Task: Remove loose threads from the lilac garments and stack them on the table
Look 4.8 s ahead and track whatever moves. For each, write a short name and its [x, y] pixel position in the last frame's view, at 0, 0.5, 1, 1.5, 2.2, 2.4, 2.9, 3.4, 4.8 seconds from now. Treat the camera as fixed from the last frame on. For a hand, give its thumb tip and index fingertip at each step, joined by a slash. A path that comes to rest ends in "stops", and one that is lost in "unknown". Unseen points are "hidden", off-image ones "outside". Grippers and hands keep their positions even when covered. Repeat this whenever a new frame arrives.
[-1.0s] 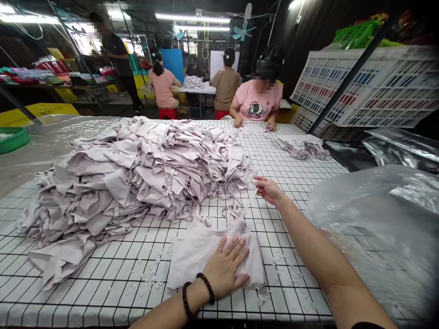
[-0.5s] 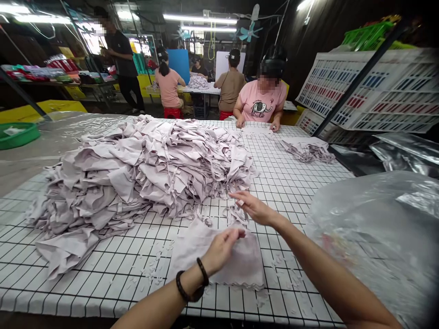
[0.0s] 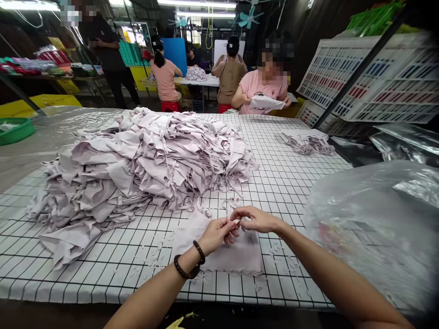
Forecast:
left hand: [237, 221]/[237, 230] [232, 233]/[230, 228] [231, 232]/[231, 232] [232, 232]/[231, 232] [232, 232]/[230, 232] [231, 232]/[229, 234] [220, 233]/[218, 224] [204, 240]/[207, 235] [205, 245]/[208, 238]
right hand: [238, 224]/[232, 224] [236, 227]/[235, 228] [237, 228]/[235, 228] [234, 228]/[234, 229] [235, 230]/[235, 229] [232, 229]/[232, 229] [219, 207]/[219, 205] [189, 208]/[195, 209] [191, 181]/[194, 184]

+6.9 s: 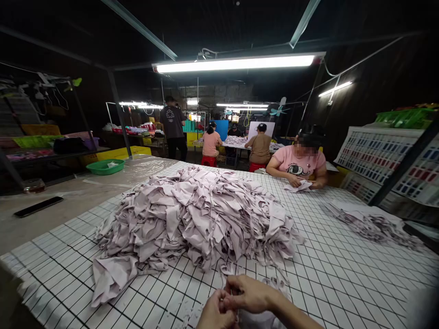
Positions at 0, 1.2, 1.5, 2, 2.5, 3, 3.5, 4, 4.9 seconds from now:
lilac bralette with scalloped hem: [255, 319] outside outside outside stops
left hand: [242, 309]/[232, 302] outside/[228, 321] outside outside outside stops
right hand: [228, 306]/[229, 299] [241, 313]/[240, 315] [238, 322]/[237, 322] outside [240, 328]/outside outside outside [239, 328]/outside outside/[233, 328]

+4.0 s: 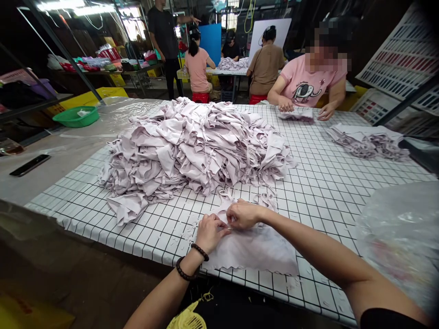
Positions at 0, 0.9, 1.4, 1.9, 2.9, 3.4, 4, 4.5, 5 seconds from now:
lilac bralette with scalloped hem: [246, 246] [246, 245] [246, 244] [246, 244] [249, 234] [250, 236] [249, 236] [247, 239] [246, 238]
left hand: [231, 231]/[227, 229] [230, 231]/[227, 229] [211, 228]/[203, 224] [208, 230]/[204, 229] [241, 235]/[243, 222] [246, 242]/[248, 223] [245, 242]/[247, 222] unknown
right hand: [232, 225]/[232, 226] [226, 227]/[229, 226] [256, 208]/[256, 205] [283, 235]/[287, 239] [274, 226]/[269, 221] [265, 194]/[260, 191] [230, 179]/[228, 179] [226, 186]/[230, 187] [231, 182]/[232, 182]

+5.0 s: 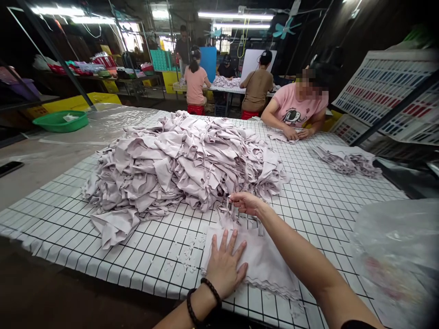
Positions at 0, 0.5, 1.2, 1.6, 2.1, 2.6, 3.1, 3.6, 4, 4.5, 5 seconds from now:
right hand: [231, 198]/[232, 198] [230, 200]/[231, 195] [234, 202]/[235, 199] [230, 201]/[233, 203] [228, 195]/[228, 195] [251, 202]/[253, 201] [260, 214]/[260, 213] [271, 210]/[271, 210] [276, 216]/[279, 217] [269, 209]/[265, 206] [264, 200]/[265, 201]

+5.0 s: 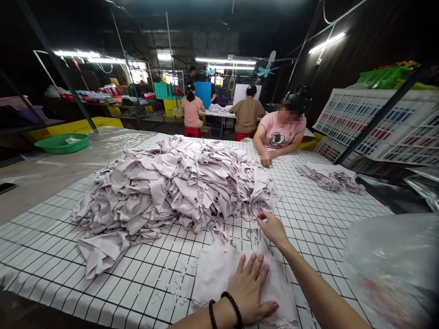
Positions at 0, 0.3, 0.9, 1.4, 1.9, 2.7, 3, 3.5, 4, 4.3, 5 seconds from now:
lilac bralette with scalloped hem: hidden [218, 173] [233, 240] [230, 247] [236, 243] [282, 254] [271, 235] [255, 217] [252, 216] [252, 203] [261, 205]
left hand: [279, 308]/[272, 266] [254, 262]/[256, 250] [219, 225]/[228, 221] [204, 230]/[213, 223] [199, 237]/[211, 242] [273, 279]/[271, 269] [232, 237]/[226, 241] [225, 207]/[215, 206] [222, 205]/[212, 198] [224, 188]/[217, 183] [276, 189]/[267, 188]
right hand: [256, 218]/[257, 220] [221, 174]/[223, 176] [263, 254]/[260, 254] [248, 236]/[247, 238] [258, 235]/[257, 236] [308, 242]/[300, 243] [325, 221]/[314, 220] [304, 212]/[293, 215] [294, 209]/[289, 205] [296, 195]/[291, 190] [266, 175]/[257, 167]

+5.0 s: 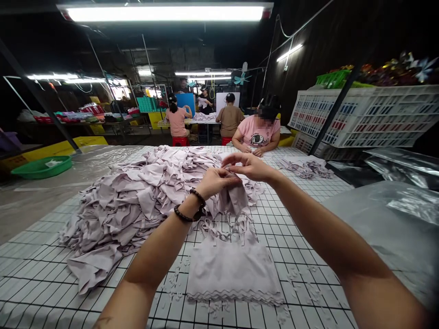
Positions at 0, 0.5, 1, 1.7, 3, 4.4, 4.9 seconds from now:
lilac bralette with scalloped hem: [232, 195] [227, 201] [235, 194] [231, 199] [234, 269] [234, 272] [237, 265]
left hand: [241, 180]/[237, 181] [234, 175]/[234, 180] [209, 197]/[209, 180] [199, 193]/[198, 193] [258, 283]/[260, 260] [260, 240]/[263, 244] [247, 222]/[257, 231]
right hand: [231, 170]/[225, 165] [235, 184]/[230, 173] [261, 180]/[262, 176] [262, 187]/[264, 186] [257, 229]/[256, 229] [260, 211]/[263, 208] [255, 198]/[256, 197]

